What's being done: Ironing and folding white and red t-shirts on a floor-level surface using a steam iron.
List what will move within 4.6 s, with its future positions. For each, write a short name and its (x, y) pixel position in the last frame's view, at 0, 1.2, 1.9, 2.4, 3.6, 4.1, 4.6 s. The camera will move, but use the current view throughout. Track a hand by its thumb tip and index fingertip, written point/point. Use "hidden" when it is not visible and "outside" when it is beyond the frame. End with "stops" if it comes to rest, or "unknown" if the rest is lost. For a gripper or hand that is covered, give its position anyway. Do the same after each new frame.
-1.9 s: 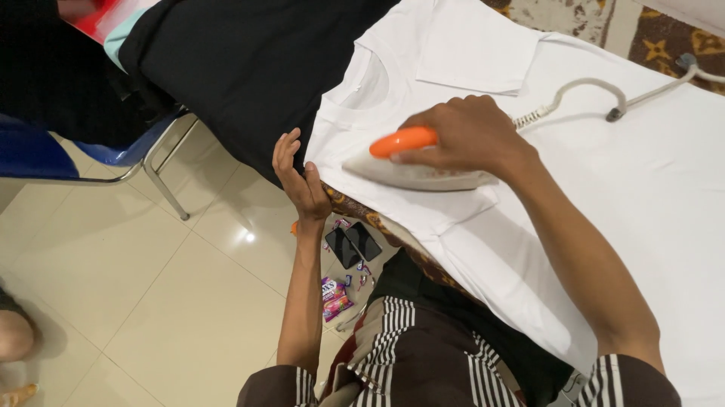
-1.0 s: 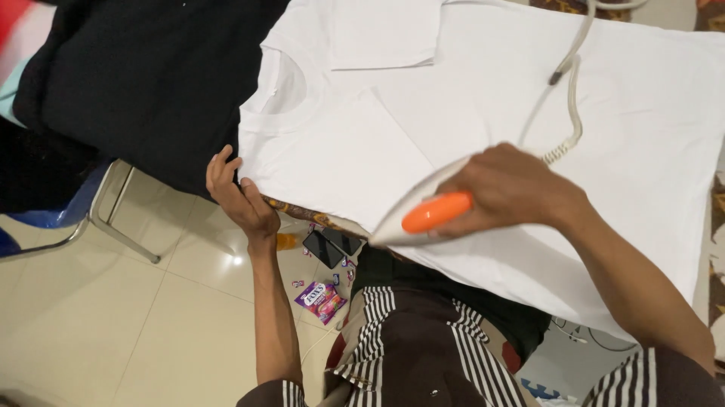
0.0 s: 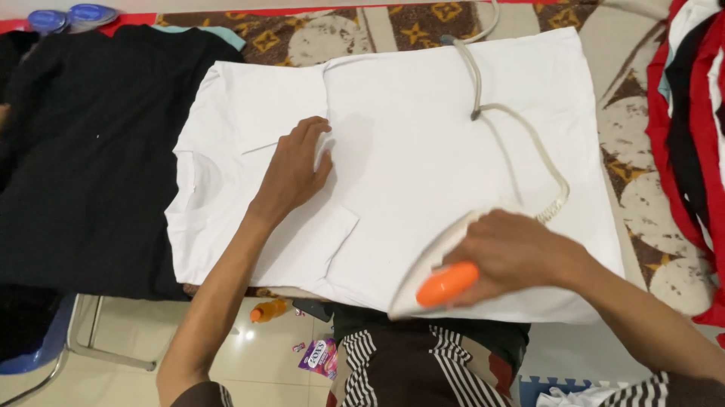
white iron with orange handle: (455, 268) (610, 65) outside outside outside (658, 1) (661, 11)
left hand: (326, 157)/(327, 129) (353, 65)/(347, 63) (353, 66)/(349, 63) (353, 66)/(347, 64) (386, 93)/(369, 61) (415, 238)/(421, 195) (246, 308)/(249, 270)
right hand: (451, 306)/(457, 270) (630, 42)/(625, 40) outside outside/(668, 2) outside outside unknown

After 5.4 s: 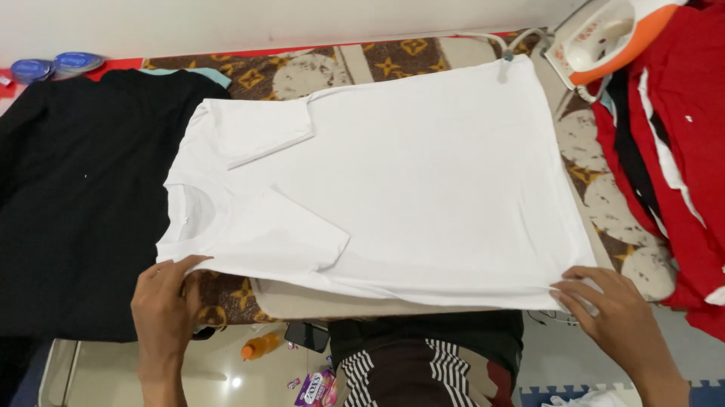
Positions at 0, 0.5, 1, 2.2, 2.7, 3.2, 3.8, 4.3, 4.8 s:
white iron with orange handle: (603, 40) (603, 40) (603, 40) (603, 40) (603, 40) (603, 40) (603, 40) (603, 40) (618, 36)
white t-shirt: (379, 192) (391, 187) (409, 325) (394, 214) (391, 205) (394, 199) (400, 205) (406, 205) (406, 205)
left hand: (196, 279)/(200, 258) (108, 262)/(116, 239) (80, 312)/(103, 299) (245, 91)/(242, 92) (271, 151)/(245, 129) (215, 286)/(201, 293) (202, 286)/(191, 285) (249, 195)/(232, 170) (297, 96)/(280, 79)
right hand: (561, 300)/(558, 288) (674, 267)/(676, 261) (720, 242)/(711, 238) (523, 64)/(532, 63) (504, 102)/(519, 69) (574, 266)/(597, 237) (608, 273)/(619, 256) (626, 180)/(660, 139) (649, 14)/(664, 16)

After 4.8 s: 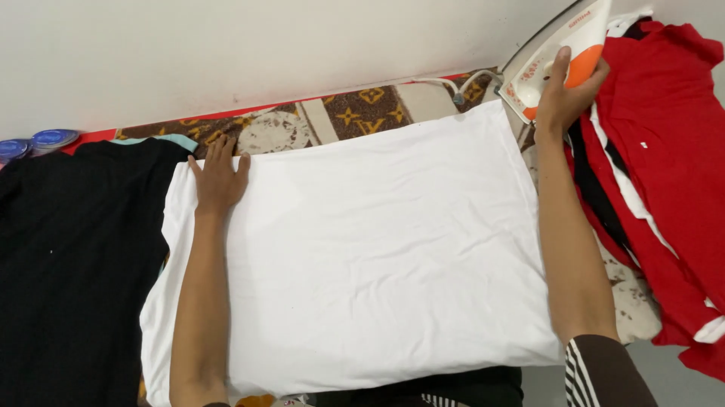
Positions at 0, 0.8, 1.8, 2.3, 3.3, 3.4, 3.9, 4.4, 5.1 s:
white iron with orange handle: (553, 66) (479, 156) (438, 146) (451, 163) (377, 160) (363, 155) (307, 168) (249, 171) (233, 166)
white t-shirt: (357, 260) (357, 260) (357, 260) (357, 260) (357, 260) (357, 260) (360, 260) (349, 256) (338, 254)
left hand: (246, 155)/(230, 140) (242, 154)/(226, 140) (245, 153)/(229, 138) (245, 153)/(229, 139) (242, 149)/(229, 135) (233, 147)/(227, 136) (172, 170)/(163, 163) (166, 183)/(161, 183) (147, 171)/(146, 172)
right hand: (568, 49)/(586, 47) (471, 158)/(479, 135) (417, 141)/(430, 122) (444, 165)/(444, 145) (353, 155)/(361, 138) (336, 154)/(344, 137) (277, 170)/(281, 151) (215, 172)/(229, 152) (191, 164)/(205, 144)

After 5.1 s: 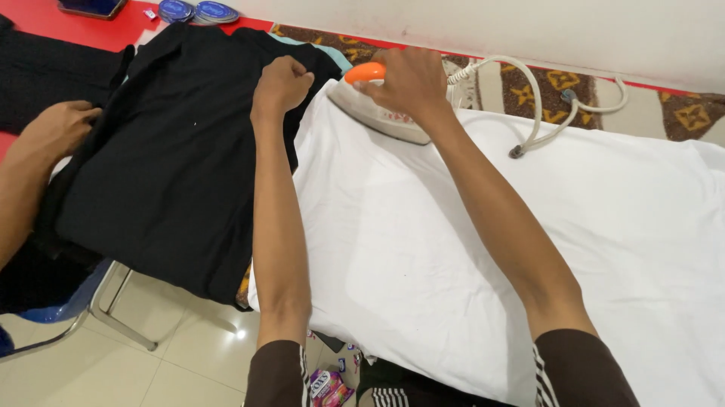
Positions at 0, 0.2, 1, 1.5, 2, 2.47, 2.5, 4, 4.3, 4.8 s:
white iron with orange handle: (383, 105) (378, 150) (439, 250) (529, 118) (549, 259) (653, 133) (654, 133) (611, 147) (622, 199) (683, 231)
left hand: (306, 80)/(303, 81) (322, 77)/(317, 69) (370, 99)/(369, 91) (400, 93)/(396, 81) (407, 98)/(401, 88) (407, 95)/(404, 82) (408, 95)/(405, 81) (413, 96)/(410, 82) (415, 95)/(412, 82) (415, 95)/(416, 87)
right hand: (357, 89)/(375, 73) (360, 149)/(378, 134) (439, 264)/(446, 235) (508, 94)/(542, 84) (554, 281)/(574, 266) (638, 105)/(678, 89) (638, 106)/(675, 93) (596, 127)/(623, 115) (612, 208)/(613, 183) (662, 224)/(685, 203)

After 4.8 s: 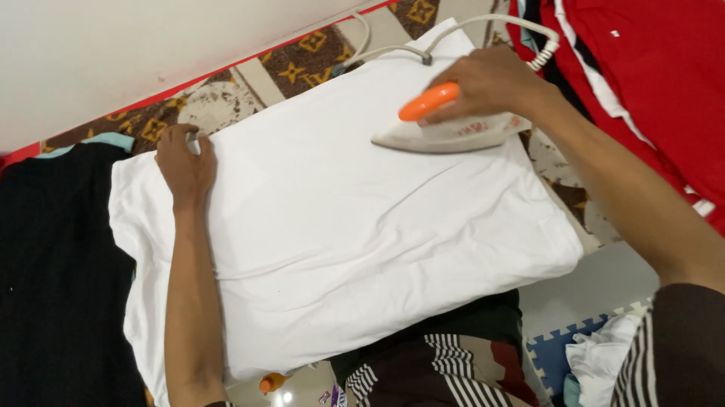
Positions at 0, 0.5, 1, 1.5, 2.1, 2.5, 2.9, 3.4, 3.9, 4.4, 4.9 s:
white iron with orange handle: (447, 121) (439, 86) (439, 85) (444, 82) (485, 182) (517, 196) (525, 275) (446, 167) (425, 242) (405, 252) (369, 207)
white t-shirt: (334, 215) (334, 215) (334, 215) (334, 215) (334, 215) (347, 218) (348, 219) (339, 220) (341, 221) (341, 233) (347, 230)
left hand: (203, 139)/(198, 132) (386, 250)/(377, 214) (572, 284)/(582, 256) (586, 269)/(586, 237) (569, 352)/(577, 335) (451, 313)/(466, 316) (439, 340)/(467, 334) (327, 353)/(344, 366) (317, 356)/(335, 346) (235, 393)/(236, 391) (169, 401)/(153, 398)
right hand: (428, 126)/(438, 99) (416, 86)/(432, 60) (416, 82)/(440, 66) (417, 80)/(443, 64) (472, 197)/(490, 169) (496, 192)/(495, 167) (552, 303)/(567, 270) (415, 161)/(441, 139) (407, 247)/(407, 219) (398, 269)/(396, 240) (336, 205)/(361, 179)

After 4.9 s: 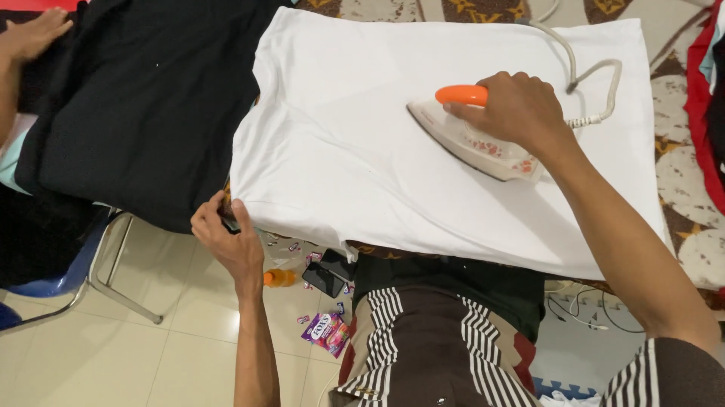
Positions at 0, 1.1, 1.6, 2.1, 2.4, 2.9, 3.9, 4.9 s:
white iron with orange handle: (476, 133) (340, 125) (269, 127) (270, 127) (277, 126) (297, 137) (438, 242) (555, 191)
white t-shirt: (447, 141) (407, 127) (396, 130) (392, 128) (394, 128) (406, 128) (428, 129) (421, 142)
left hand: (238, 200)/(225, 193) (206, 165)/(205, 176) (205, 169)/(207, 178) (207, 185)/(186, 176) (204, 188)/(184, 179) (204, 187)/(189, 180) (221, 190)/(203, 179) (299, 170)/(269, 149)
right hand: (451, 114)/(481, 106) (312, 113)/(347, 108) (242, 124)/(256, 94) (252, 138)/(269, 109) (245, 129)/(272, 103) (278, 136)/(294, 121) (435, 276)/(437, 238) (548, 182)/(574, 175)

